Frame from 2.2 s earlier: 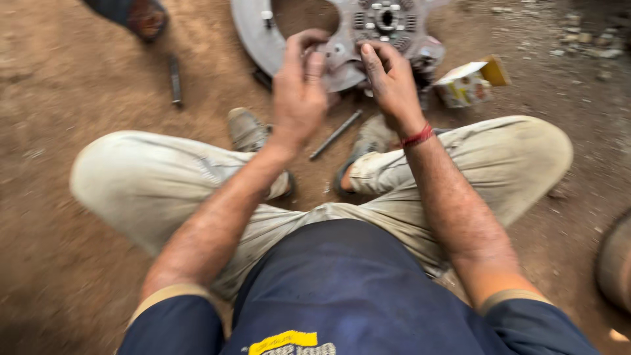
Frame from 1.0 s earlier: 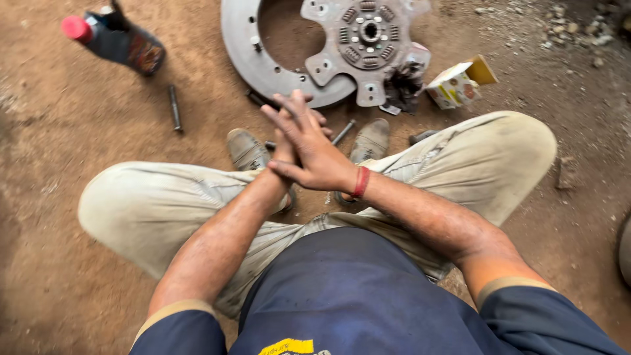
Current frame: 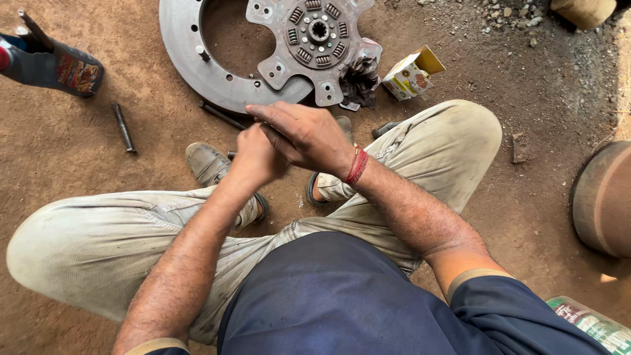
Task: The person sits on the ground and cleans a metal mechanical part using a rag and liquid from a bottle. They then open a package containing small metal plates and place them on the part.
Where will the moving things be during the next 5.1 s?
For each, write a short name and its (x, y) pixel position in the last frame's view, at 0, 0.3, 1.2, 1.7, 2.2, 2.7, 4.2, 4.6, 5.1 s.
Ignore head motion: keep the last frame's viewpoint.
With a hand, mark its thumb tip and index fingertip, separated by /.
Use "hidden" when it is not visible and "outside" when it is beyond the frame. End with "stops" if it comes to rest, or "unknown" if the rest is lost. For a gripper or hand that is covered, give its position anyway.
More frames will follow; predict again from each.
star-shaped metal clutch disc: (318, 31) (318, 31) (318, 31) (318, 31) (318, 31) (318, 31) (281, 26) (278, 28) (273, 21)
dark dirty rag: (360, 81) (360, 81) (360, 81) (360, 81) (360, 81) (347, 70) (321, 76) stops
left hand: (284, 145)/(283, 133) (285, 123)/(290, 110) (255, 115)/(264, 111) (261, 127)/(261, 117) (288, 141)/(288, 138) (286, 172)/(278, 159) (284, 175)/(278, 162) stops
right hand: (267, 135)/(250, 108) (321, 64)/(283, 46) (263, 119)/(260, 100) (266, 136)/(261, 125) (372, 52)/(348, 42) (329, 80)/(346, 81) (319, 91)/(335, 92) (301, 100)/(311, 104) (320, 78)/(322, 78)

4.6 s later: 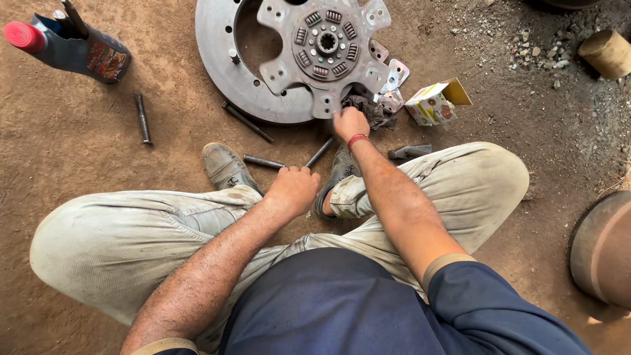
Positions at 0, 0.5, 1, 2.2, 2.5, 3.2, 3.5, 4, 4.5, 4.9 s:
star-shaped metal clutch disc: (327, 41) (366, 55) stops
small white and yellow cardboard box: (432, 105) (432, 105) (432, 105) (431, 99) (441, 102) (383, 155) (436, 133) (508, 107) (458, 113) (454, 126)
yellow plastic bag: hidden hidden hidden (439, 96) (470, 91) (406, 138) (465, 116) (566, 101) (517, 109) (525, 115)
left hand: (311, 192)/(309, 181) (310, 196)/(305, 182) (306, 197)/(301, 183) (308, 196)/(302, 183) (320, 181)/(316, 169) (376, 175)/(382, 129) (418, 153)/(433, 96) (450, 125)/(476, 72) (416, 140)/(430, 86) (420, 154)/(415, 107)
right hand: (334, 113)/(343, 118) (357, 94)/(358, 93) (458, 67)/(456, 67) (451, 105)/(453, 107) (468, 101)/(477, 107) (407, 156)/(404, 145) (456, 124)/(451, 125) (565, 98)/(561, 111) (547, 103)/(542, 118) (611, 121)/(601, 138)

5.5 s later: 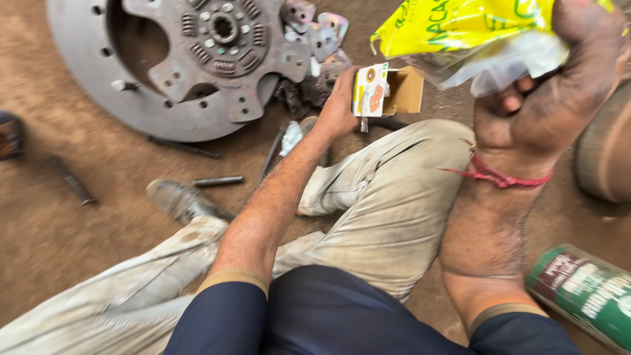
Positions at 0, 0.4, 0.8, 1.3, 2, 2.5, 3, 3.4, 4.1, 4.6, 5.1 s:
small white and yellow cardboard box: (380, 91) (408, 101) stops
yellow plastic bag: (463, 30) (464, 12) (252, 170) (178, 223) (174, 268) (169, 269) (194, 260) (193, 252) (199, 261) (216, 240) (257, 208)
stack of small metal plates: hidden hidden hidden hidden hidden hidden hidden hidden (235, 211) (247, 207) hidden
left hand: (372, 111)/(358, 65) (366, 131)/(355, 97) (182, 152)/(250, 119) (121, 233)/(179, 187) (141, 227)/(174, 183) (149, 220)/(187, 181) (183, 189)/(215, 174) (169, 204)/(202, 177) (180, 189)/(225, 177) (183, 183)/(229, 171) (200, 179)/(236, 162)
right hand: (583, 21)/(558, 53) outside/(518, 25) (259, 171)/(262, 179) (162, 351)/outside (177, 331)/(197, 321) (177, 351)/(178, 333) (108, 343)/(99, 339) (205, 321)/(210, 299) (178, 343)/outside (217, 271)/(214, 283) (299, 249)/(309, 247)

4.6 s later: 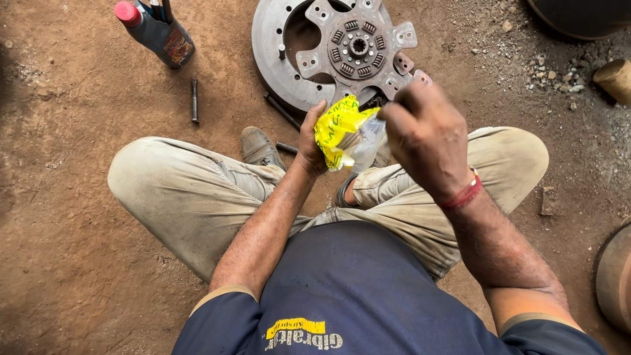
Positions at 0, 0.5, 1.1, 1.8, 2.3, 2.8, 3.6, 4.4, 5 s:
yellow plastic bag: (345, 132) (361, 140) (365, 156) (369, 167) (349, 175) (347, 170) (300, 114) (342, 108) (335, 127)
stack of small metal plates: (349, 141) hidden hidden (352, 171) (351, 178) (347, 173) (376, 160) (365, 175) (346, 192)
left hand: (321, 101)/(354, 108) (329, 106)/(354, 109) (344, 113)/(363, 132) (342, 141)/(340, 174) (336, 162)/(318, 155) (330, 144)/(331, 133) (255, 86)/(253, 98) (292, 97)/(289, 105) (283, 116)/(280, 125)
right hand: (391, 111)/(388, 115) (382, 181)/(389, 182) (366, 177)/(360, 150) (350, 186)/(349, 163) (344, 191)/(338, 172) (358, 170)/(338, 157) (387, 159)/(375, 149) (377, 175)/(362, 156) (354, 195)/(344, 172)

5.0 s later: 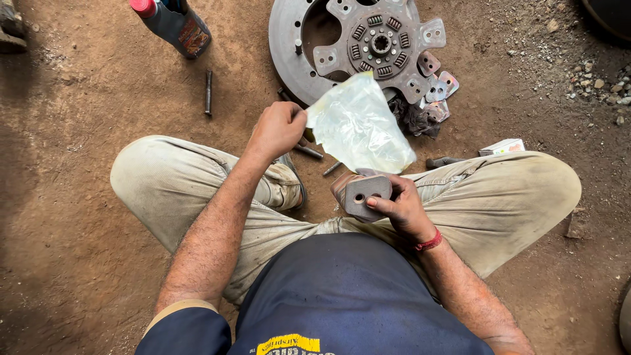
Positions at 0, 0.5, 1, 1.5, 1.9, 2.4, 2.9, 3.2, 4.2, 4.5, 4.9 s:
yellow plastic bag: (359, 125) (348, 93) (334, 122) (324, 115) (337, 126) (342, 139) (346, 160) (368, 145) (377, 130) (366, 133) (360, 136)
stack of small metal plates: (363, 195) (389, 182) (363, 210) (365, 208) (386, 196) (413, 169) (399, 163) (397, 160) (350, 169) (339, 175) (337, 176)
left hand: (305, 111)/(303, 120) (283, 93)/(293, 93) (283, 103)/(297, 91) (294, 103)/(295, 91) (300, 112)/(303, 106) (304, 145)/(315, 137) (327, 133)/(345, 146) (346, 136)/(372, 151) (336, 144)/(364, 150) (328, 155)/(354, 158) (329, 156)/(353, 158)
right hand: (369, 201)/(363, 174) (407, 183)/(392, 167) (368, 216)/(362, 198) (376, 216)/(372, 166) (418, 181)/(376, 163) (449, 160)/(411, 144) (419, 159)/(403, 143) (391, 167)/(427, 131) (379, 170)/(416, 126) (367, 169)/(377, 144) (355, 181)/(347, 169)

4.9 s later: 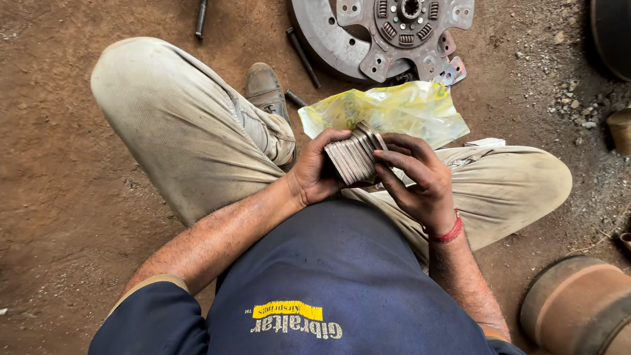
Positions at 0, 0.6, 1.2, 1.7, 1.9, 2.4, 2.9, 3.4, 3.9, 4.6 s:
yellow plastic bag: (386, 114) (390, 111) (391, 106) (388, 105) (388, 104) (389, 105) (383, 110) (383, 117) (376, 119) (354, 149)
stack of small metal plates: (354, 155) (356, 153) (356, 152) (357, 152) (357, 152) (361, 151) (380, 147) (364, 148) (359, 151) (345, 170)
left hand: (346, 129)/(369, 136) (346, 128)/(372, 135) (346, 127)/(374, 134) (345, 125)/(370, 133) (346, 125)/(372, 134) (346, 124)/(370, 130) (336, 120)/(372, 130) (338, 122)/(365, 129) (345, 131)/(356, 133) (349, 140)/(346, 136)
right hand: (379, 167)/(377, 152) (371, 177)/(376, 148) (372, 173)/(377, 142) (370, 174)/(379, 140) (368, 178)/(377, 143) (352, 192)/(380, 133) (379, 165)/(411, 112) (367, 162)/(396, 123) (391, 153)/(426, 119) (358, 164)/(362, 135)

